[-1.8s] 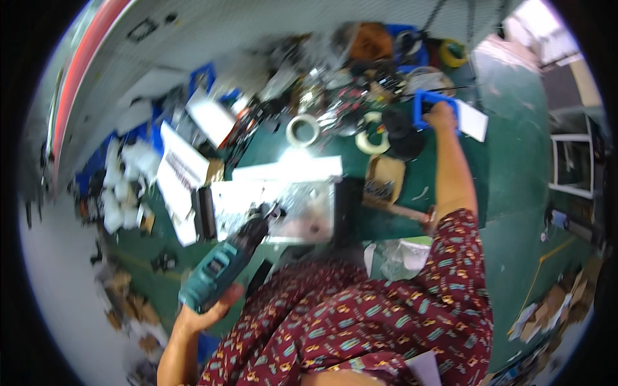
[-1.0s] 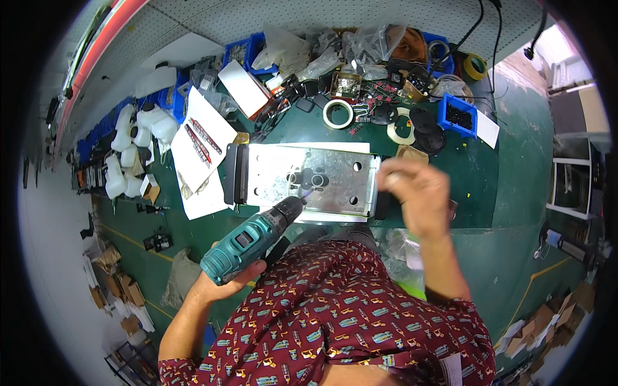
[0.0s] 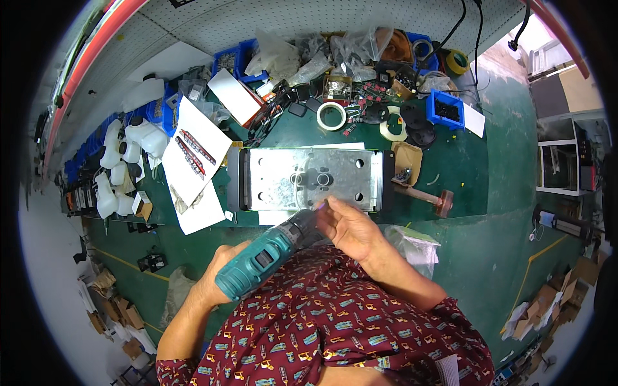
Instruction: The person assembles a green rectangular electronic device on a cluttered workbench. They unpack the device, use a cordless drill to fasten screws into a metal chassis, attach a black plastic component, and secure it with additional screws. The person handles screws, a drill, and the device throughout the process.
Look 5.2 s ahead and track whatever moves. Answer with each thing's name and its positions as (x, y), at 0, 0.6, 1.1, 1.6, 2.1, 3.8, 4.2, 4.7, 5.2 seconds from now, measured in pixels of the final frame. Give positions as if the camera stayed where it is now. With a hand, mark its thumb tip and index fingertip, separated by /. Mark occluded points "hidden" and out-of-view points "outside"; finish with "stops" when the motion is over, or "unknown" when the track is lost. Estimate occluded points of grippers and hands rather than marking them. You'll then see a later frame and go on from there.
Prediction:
teal cordless drill: (265, 258) (275, 243) (283, 230) (279, 233) (286, 236) (285, 191) (296, 176) (240, 186) (242, 195)
left hand: (266, 277)/(265, 254) (273, 262)/(268, 241) (276, 256)/(274, 231) (270, 268)/(271, 228) (279, 260)/(278, 235) (278, 215)/(272, 201) (293, 202)/(295, 183) (254, 218)/(256, 197) (255, 225)/(255, 203)
right hand: (332, 200)/(325, 198) (322, 203)/(312, 198) (323, 199)/(317, 200) (272, 245)/(281, 195) (287, 242)/(299, 201) (368, 176)/(375, 146) stops

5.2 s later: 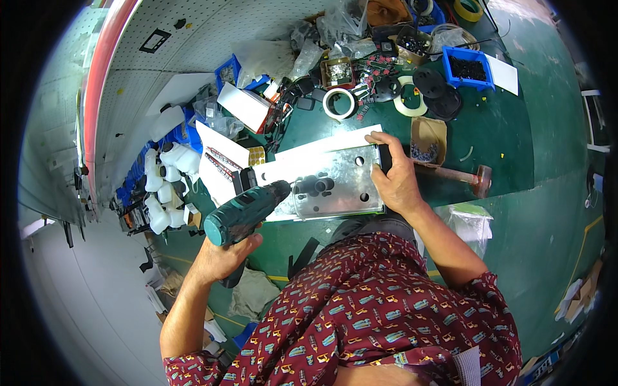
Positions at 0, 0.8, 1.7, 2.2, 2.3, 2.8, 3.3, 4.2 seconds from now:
teal cordless drill: (243, 214) (246, 211) (246, 211) (253, 237) (254, 237) (269, 224) (188, 230) (263, 200)
green device with metal chassis: (314, 183) (313, 183) (314, 184) (314, 186) (315, 186) (317, 184) (327, 170) (353, 169)
left hand: (258, 239)/(258, 218) (257, 236)/(258, 213) (258, 237)/(258, 212) (269, 260)/(267, 237) (269, 259)/(266, 238) (275, 250)/(272, 231) (218, 248)/(206, 223) (256, 209)/(254, 195)
right hand: (375, 166)/(375, 134) (374, 166)/(374, 134) (375, 167)/(374, 138) (377, 167)/(375, 137) (377, 167)/(375, 137) (379, 165)/(376, 138) (389, 154)/(389, 124) (421, 193)/(436, 170)

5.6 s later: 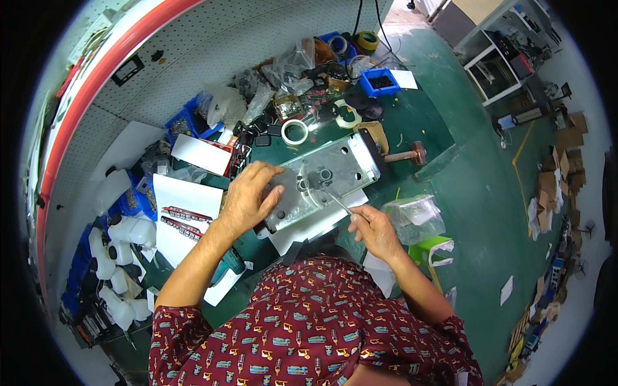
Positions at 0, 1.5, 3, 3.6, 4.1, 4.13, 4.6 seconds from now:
green device with metal chassis: (315, 181) (323, 192) (315, 211) (329, 199) (317, 198) (313, 199) (323, 193)
thin metal rod: (340, 204) (339, 197) hidden hidden (336, 189) (336, 191) (374, 112)
left hand: (282, 191)/(281, 174) (305, 181)/(312, 154) (316, 195)/(325, 166) (311, 190)/(318, 175) (265, 185)/(269, 183) (263, 184)/(267, 184) (267, 201)/(260, 192)
right hand: (354, 217)/(348, 214) (358, 217)/(340, 193) (356, 202)/(356, 203) (365, 207)/(364, 206) (356, 191)/(357, 192) (358, 194)/(356, 194) (387, 123)/(385, 120)

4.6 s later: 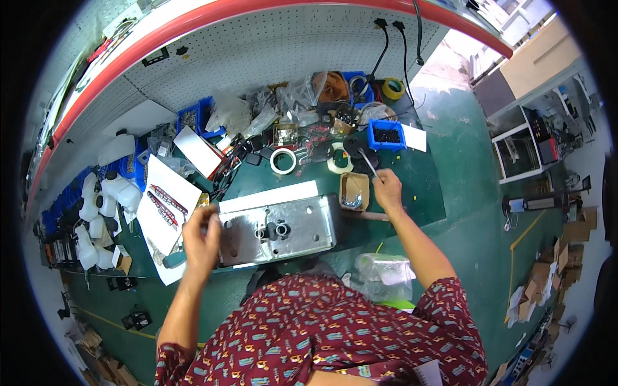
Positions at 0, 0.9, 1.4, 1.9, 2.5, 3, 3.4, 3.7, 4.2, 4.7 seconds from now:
green device with metal chassis: (275, 231) (276, 229) (268, 233) (246, 224) (238, 227) (248, 223) stops
thin metal rod: (369, 164) hidden hidden hidden (397, 183) stops
white sheet with red decals: (167, 205) (167, 205) (167, 205) (167, 205) (167, 205) (167, 205) (167, 205) (160, 211) (126, 193) (129, 170)
left hand: (222, 220)/(220, 210) (356, 224)/(342, 210) (356, 234)/(357, 215) (243, 282)/(257, 268) (225, 270)/(228, 260) (205, 243)/(197, 225) (208, 204)/(177, 187) (190, 202)/(172, 191) (121, 211)/(114, 202) (128, 201)/(118, 185)
right hand: (375, 180)/(374, 176) (219, 219)/(193, 219) (228, 219)/(217, 218) (273, 152)/(275, 142) (302, 170)/(307, 155) (310, 186)/(323, 162) (294, 210)/(317, 195) (296, 228)/(308, 217) (306, 232)/(311, 224) (305, 233)/(307, 226)

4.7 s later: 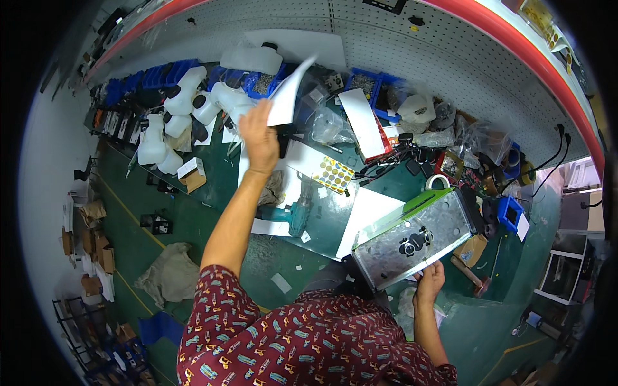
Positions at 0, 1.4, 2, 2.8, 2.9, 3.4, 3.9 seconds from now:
white sheet with red decals: (288, 95) (321, 118) stops
black-handled scissors: hidden (299, 172) (343, 250) (400, 251) (400, 251) (360, 229) (333, 214)
left hand: (265, 127)/(267, 103) (288, 169)/(293, 162) (331, 262)/(333, 253) (383, 269)/(373, 262) (383, 269)/(372, 261) (357, 225)/(356, 219) (331, 225)/(325, 221)
right hand: (426, 263)/(428, 257) (426, 258)/(433, 250) (420, 244)/(424, 238) (418, 242)/(418, 237) (418, 242)/(418, 237) (418, 240)/(418, 235) (421, 243)/(425, 240)

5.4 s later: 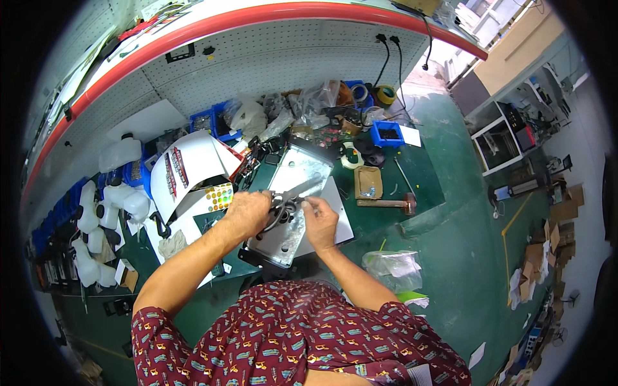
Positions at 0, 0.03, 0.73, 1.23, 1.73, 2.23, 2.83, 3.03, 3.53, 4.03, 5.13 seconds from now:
white sheet with red decals: (185, 170) (185, 170) (185, 170) (169, 174) (116, 149) (104, 184) stops
black-handled scissors: (284, 201) (279, 198) (237, 233) (240, 233) (240, 233) (240, 233) (240, 233) (240, 233) (240, 233) hidden hidden
small bottle with black nozzle: hidden hidden hidden hidden hidden outside outside outside (227, 91) (273, 206) (274, 204)
left hand: (268, 214)/(263, 202) (265, 209)/(260, 198) (239, 244)/(236, 241) (178, 189)/(182, 190) (131, 170)/(131, 166) (174, 203)/(176, 203) outside outside (234, 105)/(234, 89) (269, 217)/(274, 197) (262, 212)/(269, 194)
right hand: (305, 203)/(306, 200) (305, 204)/(306, 201) (316, 213)/(315, 207) (320, 206)/(320, 201) (320, 208)/(320, 204) (311, 213)/(312, 209) (299, 208)/(299, 202) stops

